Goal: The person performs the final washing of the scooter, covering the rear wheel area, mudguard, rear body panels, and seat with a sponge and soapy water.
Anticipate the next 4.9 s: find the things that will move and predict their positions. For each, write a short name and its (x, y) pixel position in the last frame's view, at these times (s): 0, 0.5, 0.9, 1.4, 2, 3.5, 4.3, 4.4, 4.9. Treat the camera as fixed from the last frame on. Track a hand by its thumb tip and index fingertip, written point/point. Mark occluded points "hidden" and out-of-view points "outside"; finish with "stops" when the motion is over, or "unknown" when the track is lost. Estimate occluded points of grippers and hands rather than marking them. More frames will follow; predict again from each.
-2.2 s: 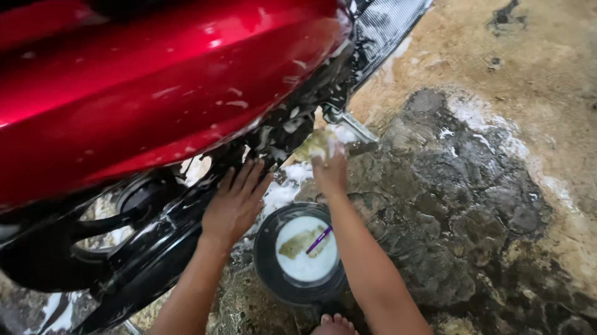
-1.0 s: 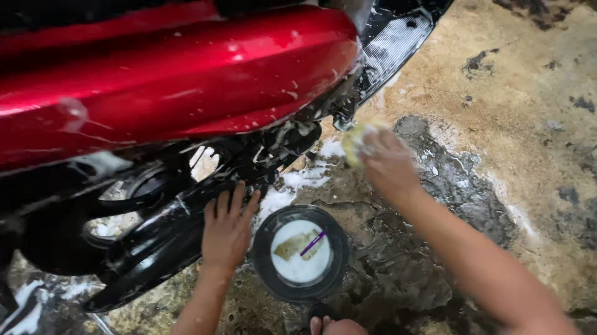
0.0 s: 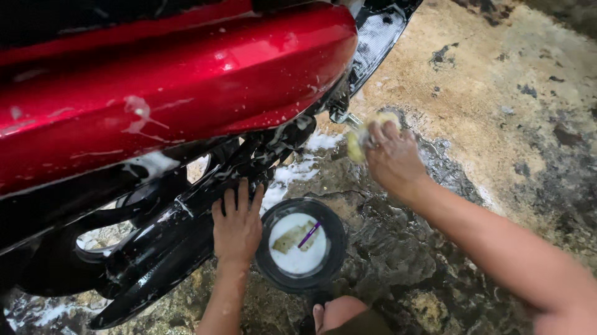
yellow sponge: (371, 136) (350, 123) (351, 127) (356, 124) (369, 134) (357, 131) (329, 96) (294, 129) (311, 118)
left hand: (255, 215)/(260, 189) (255, 213)/(261, 190) (256, 211)/(261, 189) (257, 213)/(261, 189) (257, 214)/(261, 189) (259, 221)/(260, 191) (261, 223)/(262, 191) (261, 224)/(261, 191) (261, 228)/(260, 191)
right hand: (377, 156)/(370, 148) (361, 151)/(355, 140) (362, 154)/(354, 139) (366, 152)/(360, 142) (371, 155)/(367, 142) (363, 152)/(368, 136) (313, 125)/(330, 100) (295, 160)/(294, 137) (327, 140)/(330, 122)

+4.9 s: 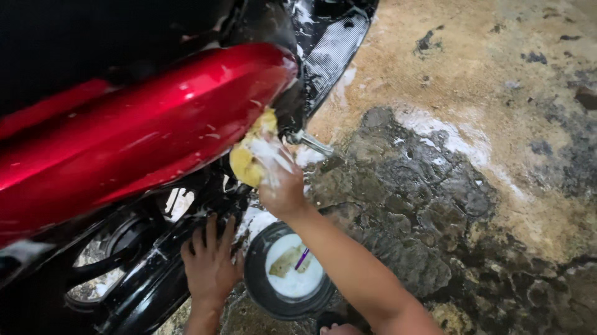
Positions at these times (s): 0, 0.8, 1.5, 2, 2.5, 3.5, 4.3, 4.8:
yellow sponge: (255, 151) (294, 97) (234, 176) (251, 162) (281, 134) (269, 185) (181, 256) (226, 247)
left hand: (241, 260)/(233, 225) (237, 263)/(233, 227) (235, 261)/(232, 225) (237, 265)/(233, 225) (239, 264)/(236, 226) outside/(135, 309) outside/(101, 330) outside
right hand: (275, 169)/(276, 150) (301, 125)/(295, 101) (250, 182)/(244, 174) (267, 183)/(256, 170) (292, 172)/(285, 147) (268, 198)/(279, 188) (186, 279)/(193, 268) (226, 275)/(223, 256)

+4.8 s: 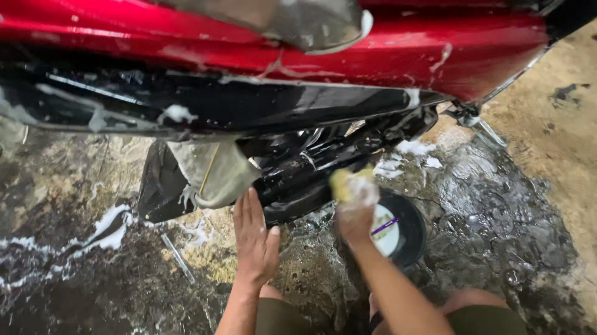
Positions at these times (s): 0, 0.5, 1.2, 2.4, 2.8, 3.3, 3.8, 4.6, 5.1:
yellow sponge: (351, 184) (369, 168) (291, 157) (372, 215) (405, 211) (444, 30) (384, 49) outside outside
left hand: (274, 230)/(252, 196) (285, 229)/(265, 194) (284, 230)/(260, 194) (291, 223)/(274, 196) (290, 233)/(274, 204) outside unknown
right hand: (341, 207)/(345, 190) (373, 176)/(381, 159) (295, 168)/(295, 163) (374, 218)/(369, 213) (408, 212)/(408, 197) (406, 84)/(436, 24) (360, 111)/(392, 36) outside outside

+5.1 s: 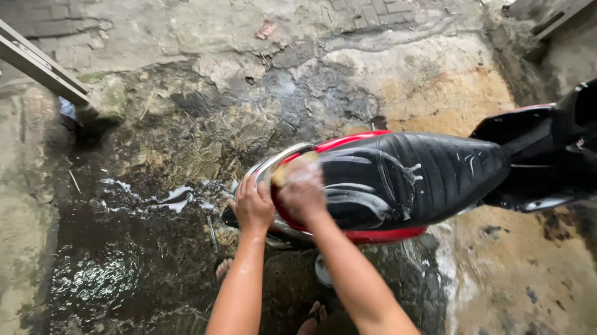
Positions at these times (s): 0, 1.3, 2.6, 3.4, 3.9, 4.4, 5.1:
yellow sponge: (293, 173) (311, 138) (285, 254) (330, 171) (372, 132) (328, 171) (403, 165)
left hand: (264, 188)/(257, 178) (247, 170)/(257, 168) (272, 172)/(270, 161) (275, 174)/(279, 150) (282, 179)/(294, 152) (291, 182)/(300, 147) (347, 184)/(342, 150)
right hand: (290, 191)/(291, 183) (296, 137)/(302, 141) (275, 260)/(290, 255) (337, 181)/(336, 179) (332, 144)/(343, 138) (306, 188)/(319, 165) (383, 184)/(392, 164)

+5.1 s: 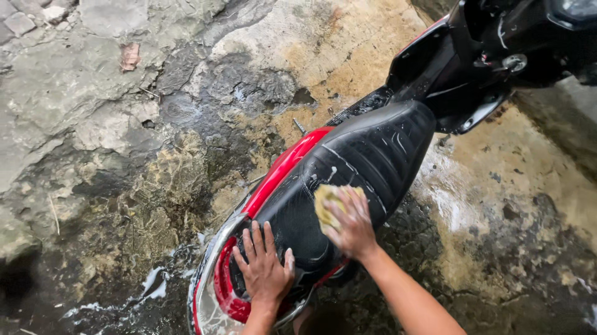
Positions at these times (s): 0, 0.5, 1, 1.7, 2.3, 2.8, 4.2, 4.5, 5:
yellow sponge: (335, 206) (373, 111) (368, 167) (432, 145) (365, 225) (298, 291) outside outside (206, 253)
left hand: (291, 257)/(267, 229) (289, 256)/(265, 227) (316, 237)/(287, 210) (355, 213)/(347, 184) (291, 261)/(282, 235) (217, 324)/(203, 297) outside/(172, 316) (144, 322)/(169, 299) (83, 319)/(114, 299)
right hand: (325, 237)/(323, 213) (362, 126)/(365, 112) (364, 187)/(363, 169) (428, 152)/(443, 145) (353, 247)/(358, 228) (294, 314)/(291, 301) outside outside (185, 274)/(198, 261)

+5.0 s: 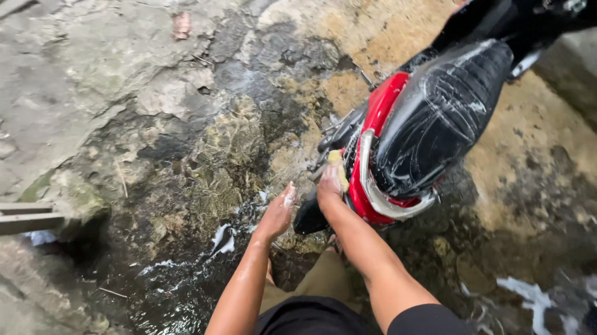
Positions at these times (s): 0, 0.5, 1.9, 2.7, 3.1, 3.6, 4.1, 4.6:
yellow sponge: (337, 168) (359, 214) (397, 120) (412, 196) (454, 181) (451, 200) (395, 230) (361, 242)
left hand: (294, 193)/(295, 190) (301, 187)/(304, 186) (376, 196)/(357, 177) (387, 183)/(374, 163) (384, 188)/(373, 161) (391, 186)/(382, 159) (371, 203)/(367, 174) (370, 225)/(355, 198)
right hand: (322, 186)/(326, 179) (344, 236)/(340, 224) (383, 140)/(384, 131) (410, 221)/(405, 208) (447, 192)/(445, 184) (454, 204)/(451, 198) (397, 232)/(406, 229) (357, 260)/(352, 249)

